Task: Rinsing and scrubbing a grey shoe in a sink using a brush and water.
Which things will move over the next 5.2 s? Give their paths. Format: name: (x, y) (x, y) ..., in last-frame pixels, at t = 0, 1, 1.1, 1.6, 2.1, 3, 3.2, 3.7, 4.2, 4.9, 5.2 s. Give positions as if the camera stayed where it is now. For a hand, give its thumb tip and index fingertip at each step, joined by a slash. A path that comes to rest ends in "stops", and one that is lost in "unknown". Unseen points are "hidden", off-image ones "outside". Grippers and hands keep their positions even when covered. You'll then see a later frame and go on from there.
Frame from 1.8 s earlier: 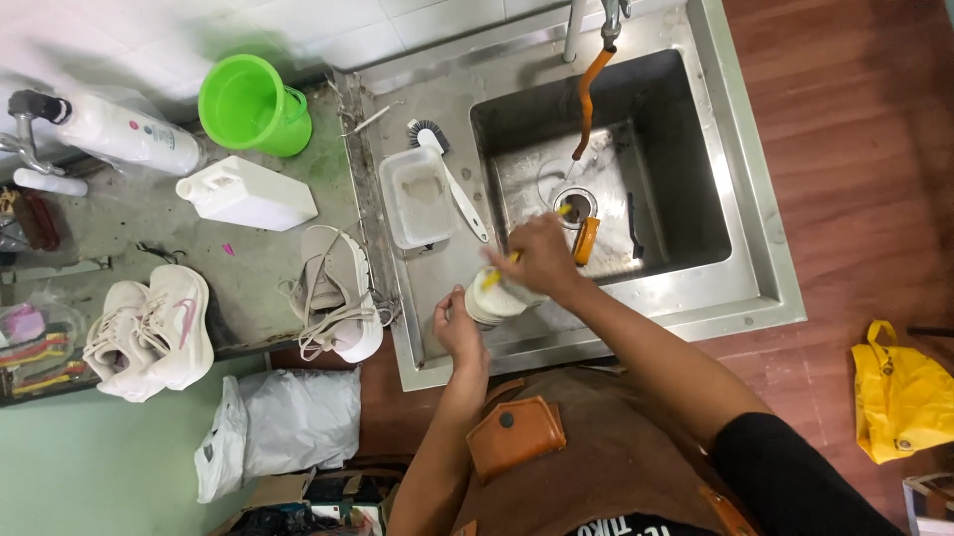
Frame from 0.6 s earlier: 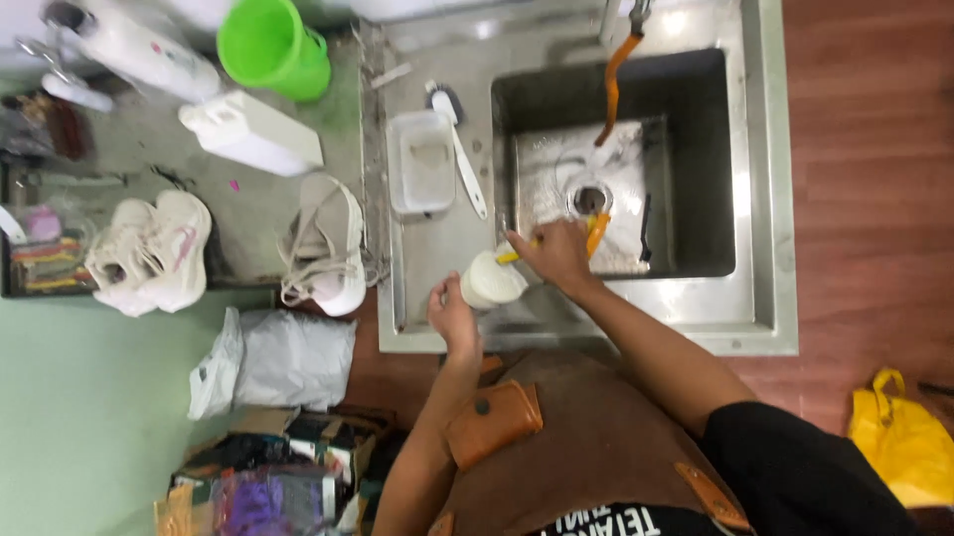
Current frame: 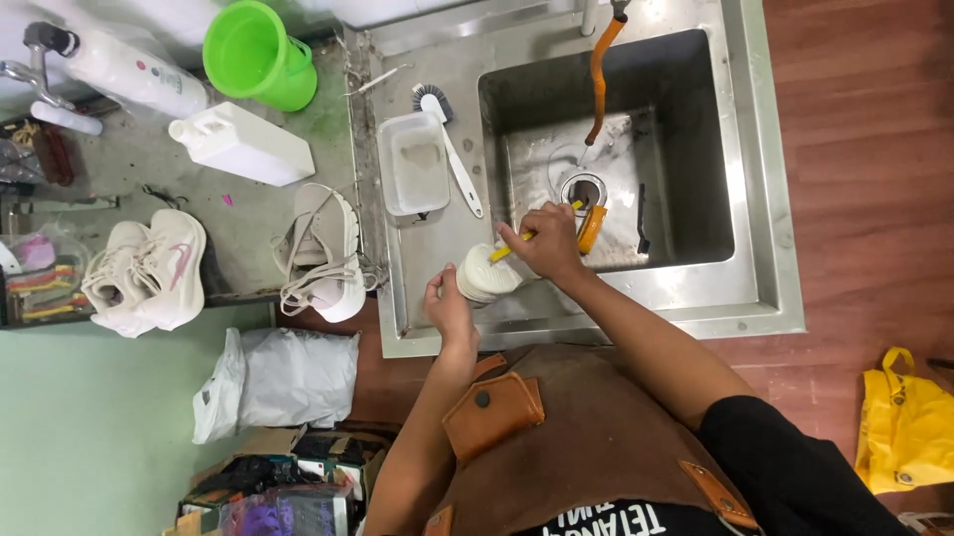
grey sneaker with white sole: (490, 272) (485, 272) (486, 272) (485, 274) (486, 276) (498, 276) (497, 282) (495, 286) (477, 297) (463, 288) (465, 286)
yellow toothbrush: (535, 231) (540, 264) (548, 261) (540, 257) (538, 245) (532, 224) (521, 233) (542, 241) (525, 247) (522, 243) (520, 239)
left hand: (452, 266)/(454, 271) (447, 269)/(448, 275) (447, 271)/(448, 275) (450, 274)/(450, 278) (449, 273)/(448, 278) (459, 271)/(459, 276) (461, 272)/(459, 278) (447, 289)/(448, 293) (425, 303)/(426, 303) (411, 282)/(419, 296) (413, 285)/(423, 293)
right hand: (499, 227)/(527, 244) (504, 257)/(530, 275) (518, 253)/(540, 272) (507, 253)/(533, 267) (505, 238)/(530, 255) (497, 221)/(520, 237) (486, 234)/(512, 246) (515, 230)/(539, 247) (491, 250)/(514, 259) (493, 249)/(514, 256) (489, 244)/(512, 250)

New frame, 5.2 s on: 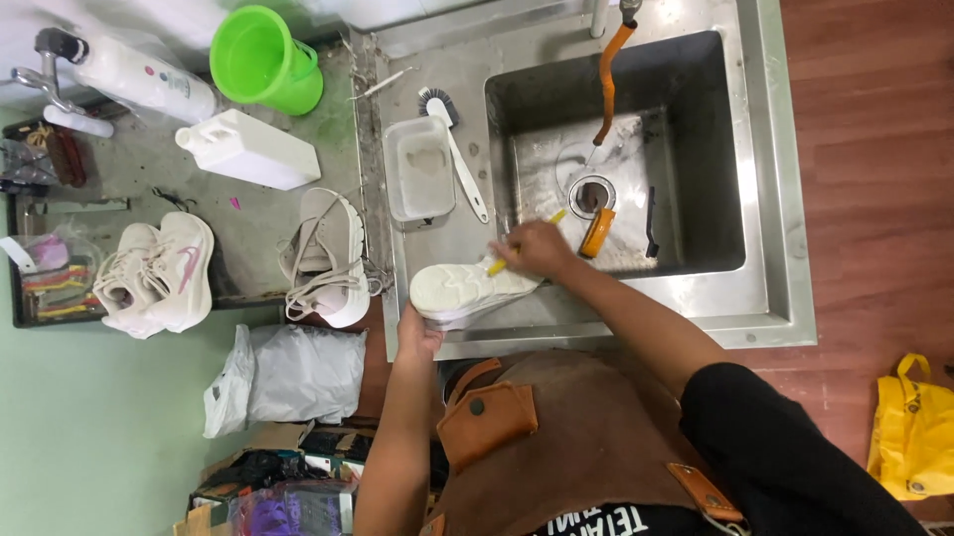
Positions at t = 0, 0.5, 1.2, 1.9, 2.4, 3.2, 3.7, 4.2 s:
yellow toothbrush: (525, 244) (509, 256) (523, 257) (540, 237) (537, 254) (544, 233) (535, 248) (553, 299)
left hand: (418, 287)/(427, 295) (419, 286)/(429, 291) (417, 292)/(429, 297) (413, 289)/(425, 295) (417, 291)/(427, 297) (417, 288)/(428, 298) (421, 281)/(429, 292) (435, 303)/(437, 310)
right hand: (493, 249)/(517, 255) (479, 269)/(502, 269) (494, 260)/(515, 263) (509, 243)/(529, 252) (505, 268)/(528, 269) (514, 242)/(534, 249) (503, 261)/(528, 262) (549, 302)/(543, 297)

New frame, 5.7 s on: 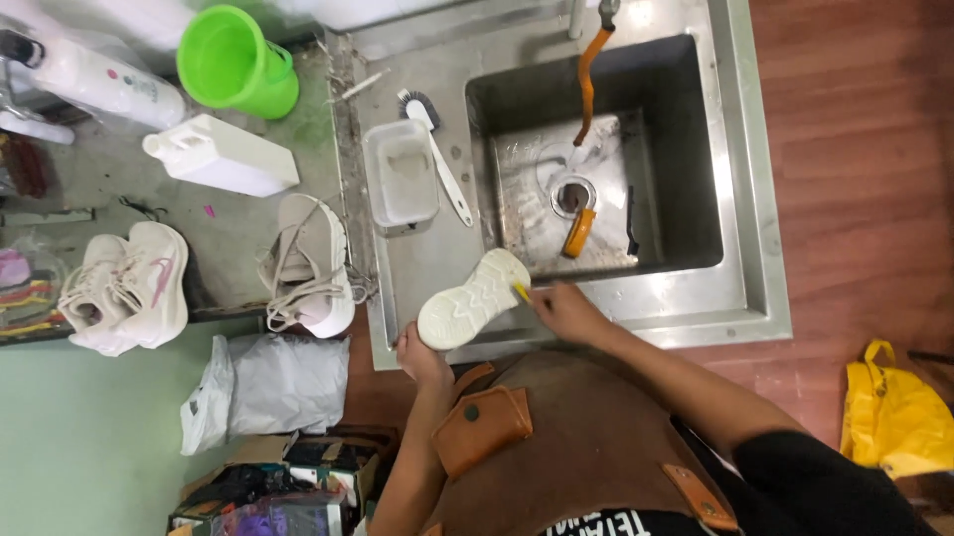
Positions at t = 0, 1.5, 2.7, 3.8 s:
yellow toothbrush: (537, 304) (513, 281) (507, 261) (530, 296)
left hand: (419, 320)/(418, 320) (423, 311)/(428, 311) (407, 290)/(412, 295) (410, 300)/(412, 306)
right hand: (532, 302)/(529, 311) (508, 280)/(501, 270) (498, 265)/(487, 252) (524, 295)/(515, 285)

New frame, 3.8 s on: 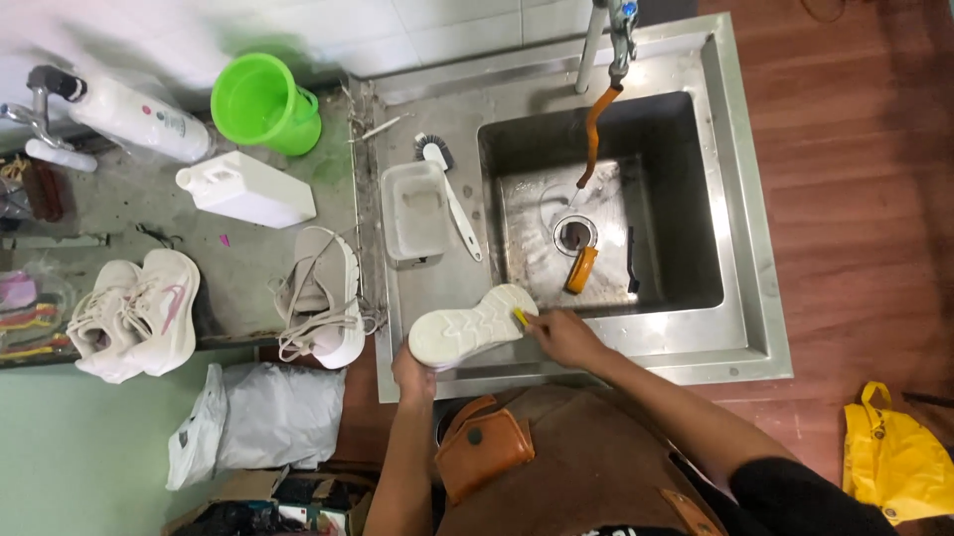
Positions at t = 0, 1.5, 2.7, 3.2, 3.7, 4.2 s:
yellow toothbrush: (537, 329) (542, 312) (538, 308) (543, 313) (528, 300) (537, 306)
left hand: (416, 332)/(417, 337) (416, 338)/(414, 344) (399, 317)/(409, 326) (400, 323)/(408, 330) (416, 341)/(420, 339) (414, 345)/(418, 346)
right hand: (531, 328)/(522, 318) (537, 313)/(528, 301) (534, 312)/(515, 300) (542, 320)/(522, 307) (516, 299)/(516, 302) (531, 311)/(535, 326)

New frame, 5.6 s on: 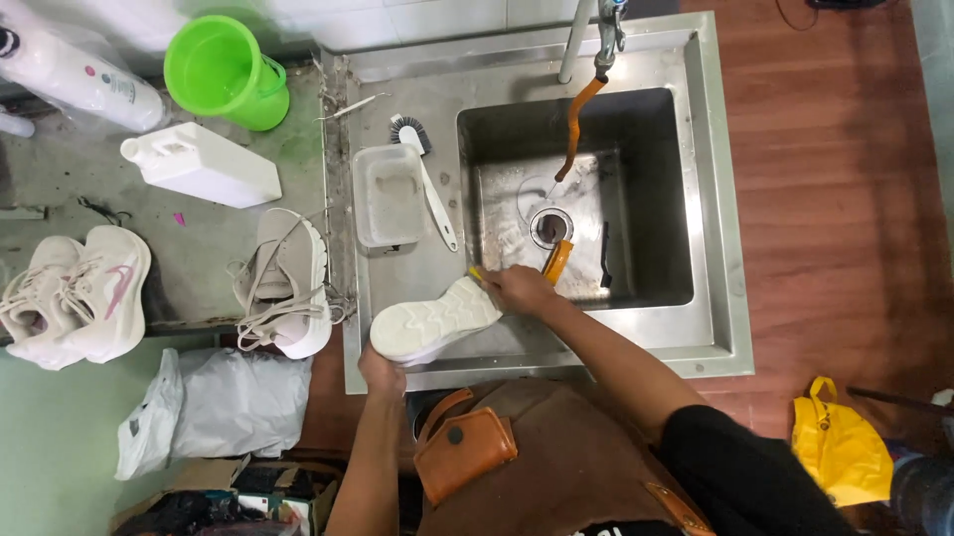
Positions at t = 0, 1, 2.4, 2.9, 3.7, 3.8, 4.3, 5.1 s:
yellow toothbrush: (495, 283) (519, 311) (521, 305) (506, 286) (512, 292) (510, 293) (524, 301) (514, 296)
right hand: (483, 288)/(479, 278) (509, 313)/(506, 312) (512, 303)/(506, 293) (495, 284)/(490, 273) (500, 291)/(494, 281) (501, 294)/(493, 283) (518, 303)/(504, 291) (501, 299)/(496, 286)

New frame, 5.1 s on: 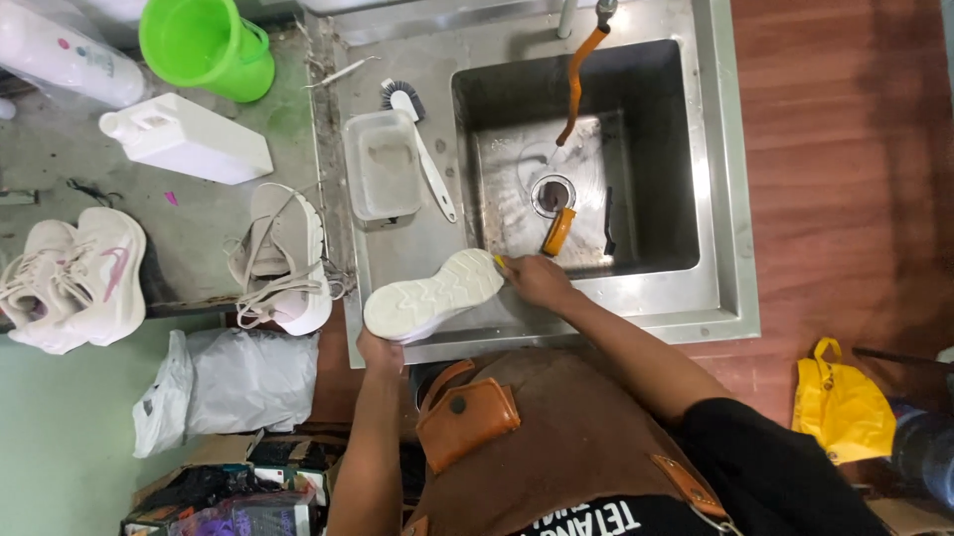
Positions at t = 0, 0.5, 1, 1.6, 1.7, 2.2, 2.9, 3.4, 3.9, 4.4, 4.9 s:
grey sneaker with white sole: (434, 298) (434, 301) (436, 303) (432, 304) (434, 301) (438, 302) (439, 298) (442, 294) (450, 297) (460, 310) (459, 309)
yellow toothbrush: (516, 270) (504, 257) (515, 271) (490, 254) (489, 252) (508, 268) (481, 260) (499, 279) (574, 265) (545, 246) (505, 266)
left hand: (372, 306)/(377, 310) (375, 320)/(381, 320) (371, 327)/(378, 322) (383, 314)/(385, 312) (381, 319)/(384, 316) (374, 315)/(379, 313) (387, 301)/(390, 305) (387, 304)/(393, 310) (389, 306)/(398, 314) (404, 305)/(409, 312) (399, 310)/(405, 314)
right hand: (502, 273)/(497, 260) (493, 258)/(488, 247) (506, 275)/(495, 263) (476, 257)/(464, 244) (480, 256)/(465, 241) (504, 275)/(486, 261) (470, 263)/(455, 248) (492, 284)/(474, 269) (544, 272)/(544, 264) (508, 240)/(529, 257) (478, 258)/(500, 275)

